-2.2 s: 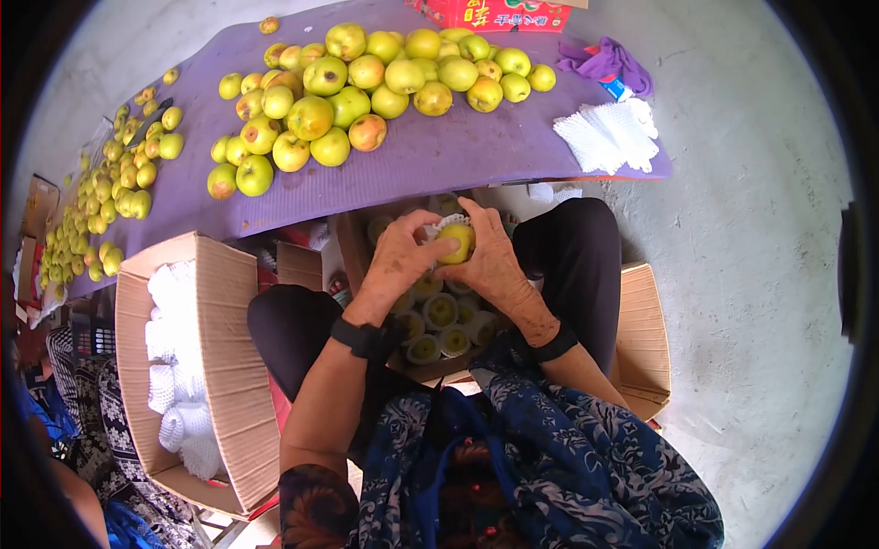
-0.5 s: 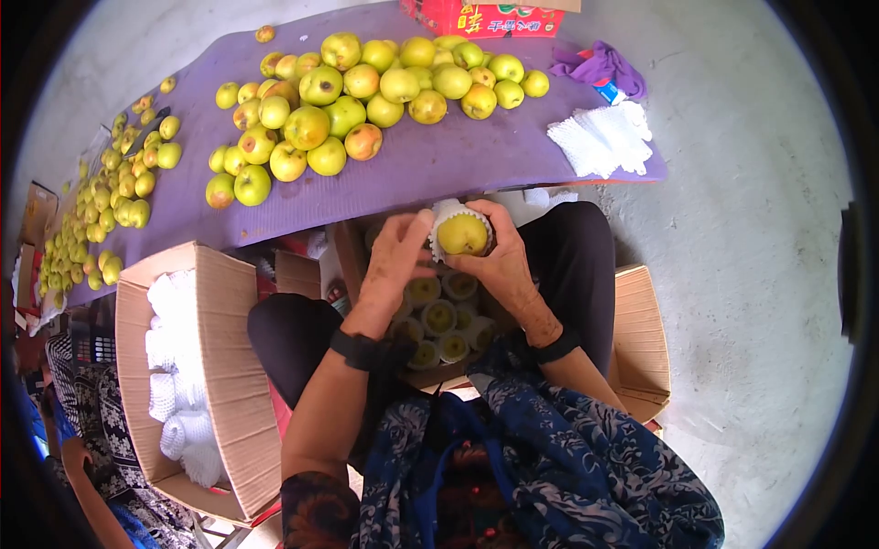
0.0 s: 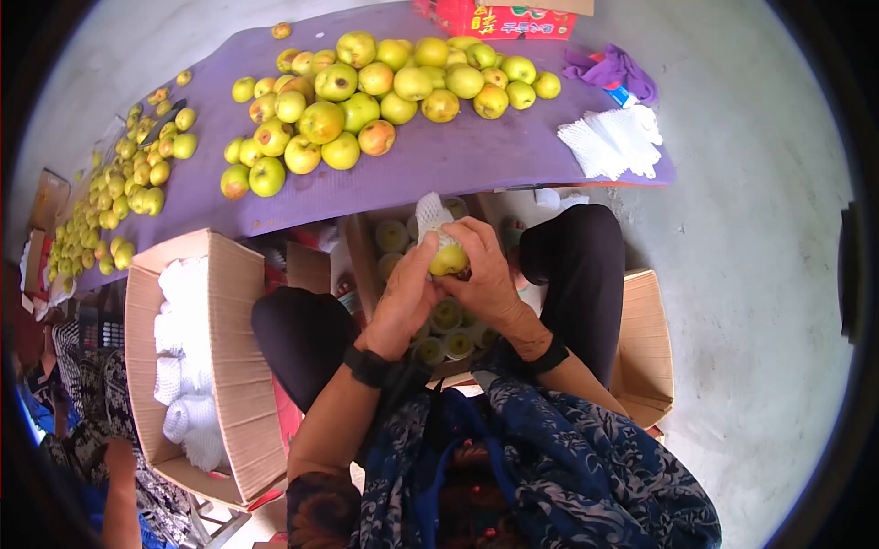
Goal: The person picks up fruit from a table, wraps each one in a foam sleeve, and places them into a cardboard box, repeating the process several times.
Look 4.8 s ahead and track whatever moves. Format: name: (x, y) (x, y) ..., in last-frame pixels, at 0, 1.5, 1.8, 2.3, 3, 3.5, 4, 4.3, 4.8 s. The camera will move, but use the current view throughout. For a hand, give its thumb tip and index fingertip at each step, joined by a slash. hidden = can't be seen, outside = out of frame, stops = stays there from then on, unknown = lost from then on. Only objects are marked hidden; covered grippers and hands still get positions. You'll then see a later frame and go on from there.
yellow-green apple: (448, 257) (431, 263) (427, 264) (414, 258) (415, 259) (426, 265) (440, 267) (441, 266) (433, 245)
white foam net sleeve: (437, 226) (432, 244) (428, 251) (421, 242) (427, 253) (429, 258) (436, 263) (436, 262) (432, 249)
left hand: (426, 233)/(455, 231) (372, 228)/(424, 220) (385, 229)/(434, 221) (390, 224)/(417, 218) (389, 227)/(403, 221) (403, 231)/(419, 235) (415, 230)/(437, 236) (411, 221)/(447, 229) (384, 215)/(429, 213)
right hand: (442, 275)/(448, 226) (417, 291)/(448, 223) (421, 293)/(440, 228) (431, 296)/(465, 206) (447, 293)/(450, 281) (453, 281)/(432, 262) (443, 294)/(431, 255) (443, 295)/(438, 245) (434, 288)/(458, 219)

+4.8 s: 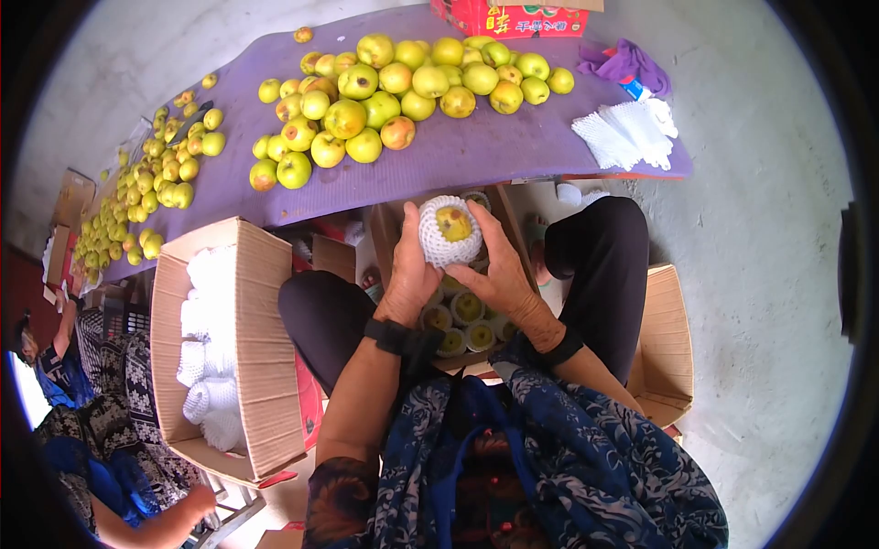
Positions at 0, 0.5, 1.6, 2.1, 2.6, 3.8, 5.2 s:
yellow-green apple: (450, 231) (457, 237) (481, 242) (477, 247) (483, 230) (446, 229) (443, 247)
white foam net sleeve: (449, 235) (452, 239) (479, 242) (477, 249) (481, 230) (446, 230) (441, 248)
left hand: (403, 202)/(447, 202) (412, 203)/(456, 205) (473, 247)/(468, 218) (468, 246)/(465, 220) (465, 224)/(465, 206) (358, 204)/(373, 194) (376, 210)/(392, 210)
right hand: (451, 271)/(474, 206) (477, 240)/(492, 192) (486, 243)/(493, 210) (484, 247)/(488, 214) (488, 231)/(490, 206) (451, 228)/(445, 226) (441, 215)/(447, 221)

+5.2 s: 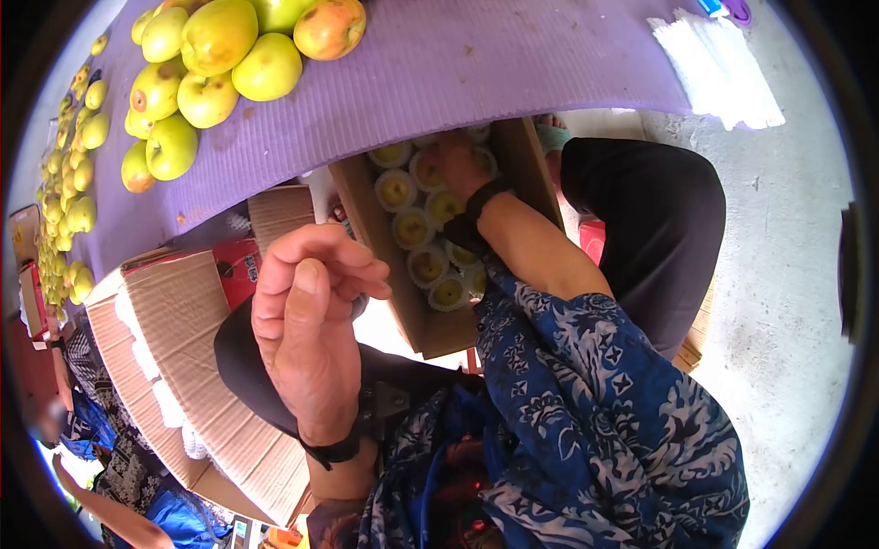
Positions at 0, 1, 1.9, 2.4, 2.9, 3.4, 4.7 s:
left hand: (291, 266)/(330, 230) (329, 271)/(355, 233) (349, 264)/(376, 230) unknown
right hand: (424, 125)/(432, 130) (422, 137)/(436, 122) (424, 148)/(432, 124) (420, 141)/(429, 125) (427, 133)/(430, 127) (442, 123)/(436, 121) (439, 235)/(439, 222)

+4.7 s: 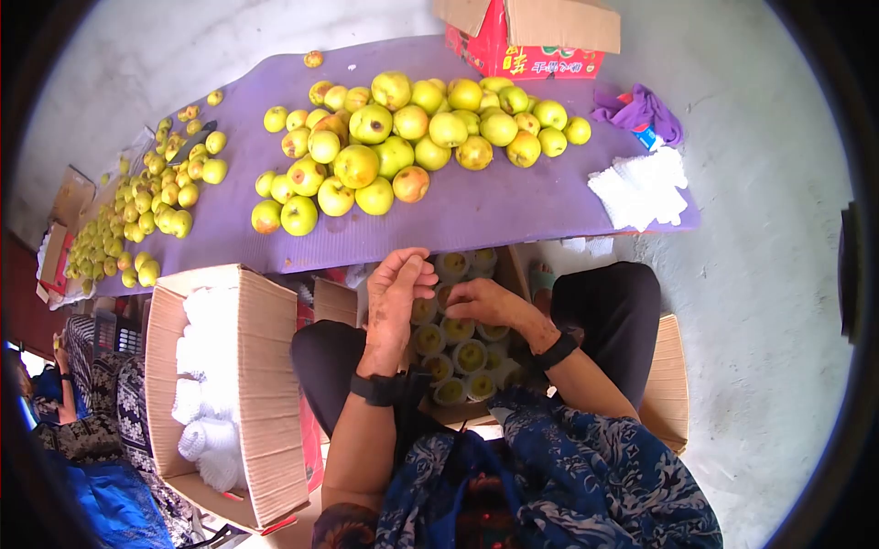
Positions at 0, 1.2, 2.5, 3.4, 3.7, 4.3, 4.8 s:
yellow-green apple: (448, 129) (449, 124) (493, 274) (488, 274) (476, 267) (433, 270) (442, 278)
white foam net sleeve: hidden hidden (638, 205) (615, 190) (568, 169) (485, 248) (493, 259)
left hand: (416, 257)/(427, 252) (437, 258)/(445, 254) (464, 261)/(483, 261) (469, 263)/(486, 255) (439, 250)/(478, 251) (378, 255)/(438, 245) (390, 259)/(443, 249)
right hand: (453, 312)/(453, 309) (449, 141)/(459, 105) (506, 293)/(502, 253) (611, 213)/(613, 204) (597, 206)/(583, 188) (544, 277)/(521, 261) (542, 288)/(525, 270)

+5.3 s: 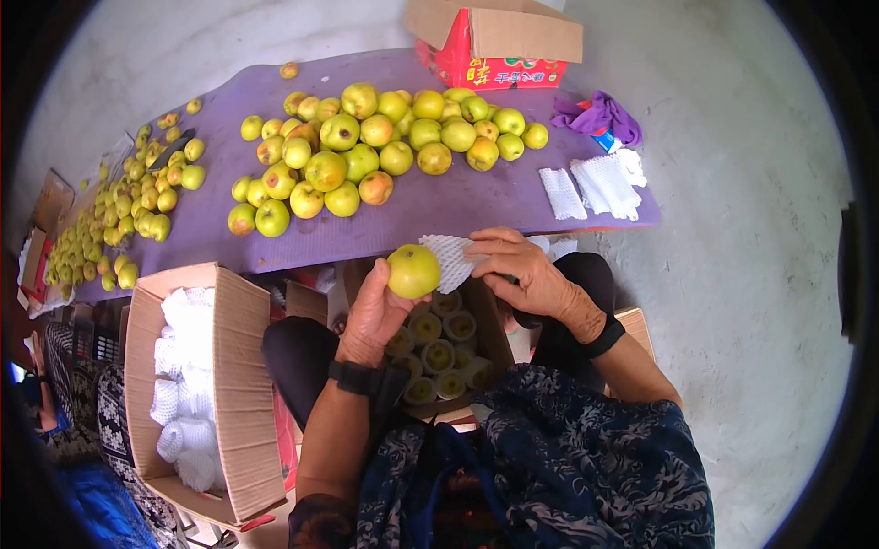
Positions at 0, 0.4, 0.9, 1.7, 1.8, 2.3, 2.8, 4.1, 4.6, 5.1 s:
yellow-green apple: (412, 272) (421, 283) (418, 283) (423, 281) (420, 281) (400, 283) (394, 279) (432, 339) (437, 352) (434, 364)
white foam net sleeve: (450, 259) (454, 269) (457, 273) (426, 255) (429, 263) (412, 293) (399, 277) (427, 358) (454, 377) (457, 378)
left hand: (370, 254)/(413, 249) (384, 272)/(427, 258) (382, 268)/(424, 258) (407, 282)/(423, 257) (410, 281)/(419, 256) (398, 268)/(398, 267) (380, 262)/(389, 263) (398, 322)/(405, 324) (436, 351)/(421, 324) (437, 363)/(420, 337)
right hand: (491, 285)/(481, 272) (455, 271)/(458, 253) (462, 271)/(451, 258) (433, 252)/(446, 241) (429, 256)/(439, 246) (416, 267)/(414, 257) (394, 308)/(398, 252) (436, 357)/(425, 316) (453, 369)/(437, 316) (459, 352)/(440, 331)

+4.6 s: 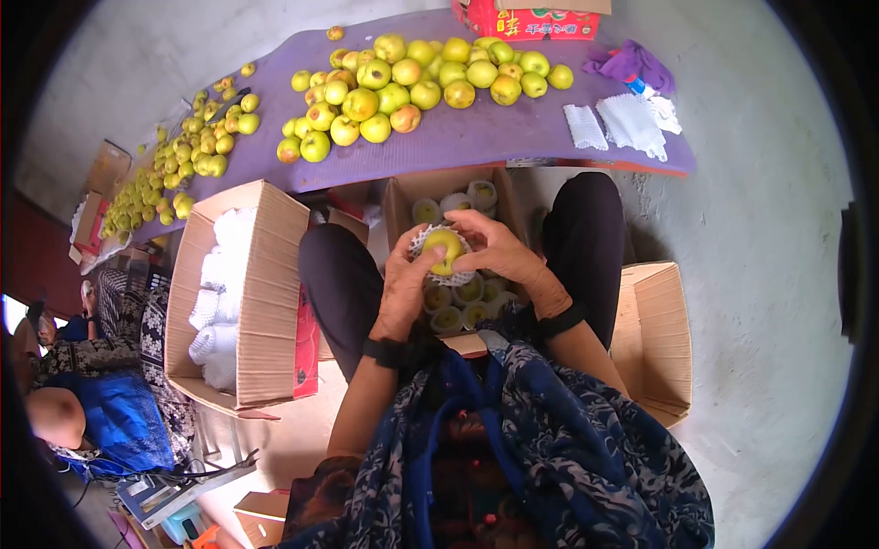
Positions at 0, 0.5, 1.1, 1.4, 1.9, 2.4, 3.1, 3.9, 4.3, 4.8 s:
yellow-green apple: (442, 251) (441, 266) (437, 252) (444, 253) (460, 250) (455, 247) (435, 242) (446, 243) (440, 248) (423, 251)
white foam net sleeve: (442, 258) (450, 264) (446, 256) (446, 248) (460, 256) (451, 248) (429, 227) (444, 228) (438, 244) (423, 250)
left hand: (438, 247)/(432, 227) (441, 261)/(433, 242) (433, 245)/(425, 233) (439, 244)/(431, 235) (435, 241)/(438, 242) (415, 237)/(452, 245) (422, 236)/(426, 224) (403, 227)/(439, 215) (415, 232)/(440, 221) (413, 238)/(427, 230)
right hand: (455, 267)/(445, 219) (465, 256)/(449, 235) (464, 255)/(459, 233) (448, 263)/(447, 229) (458, 257)/(456, 231) (455, 254)/(454, 223) (458, 234)/(466, 202) (441, 266)/(454, 215) (445, 269)/(444, 217) (436, 281)/(445, 217)

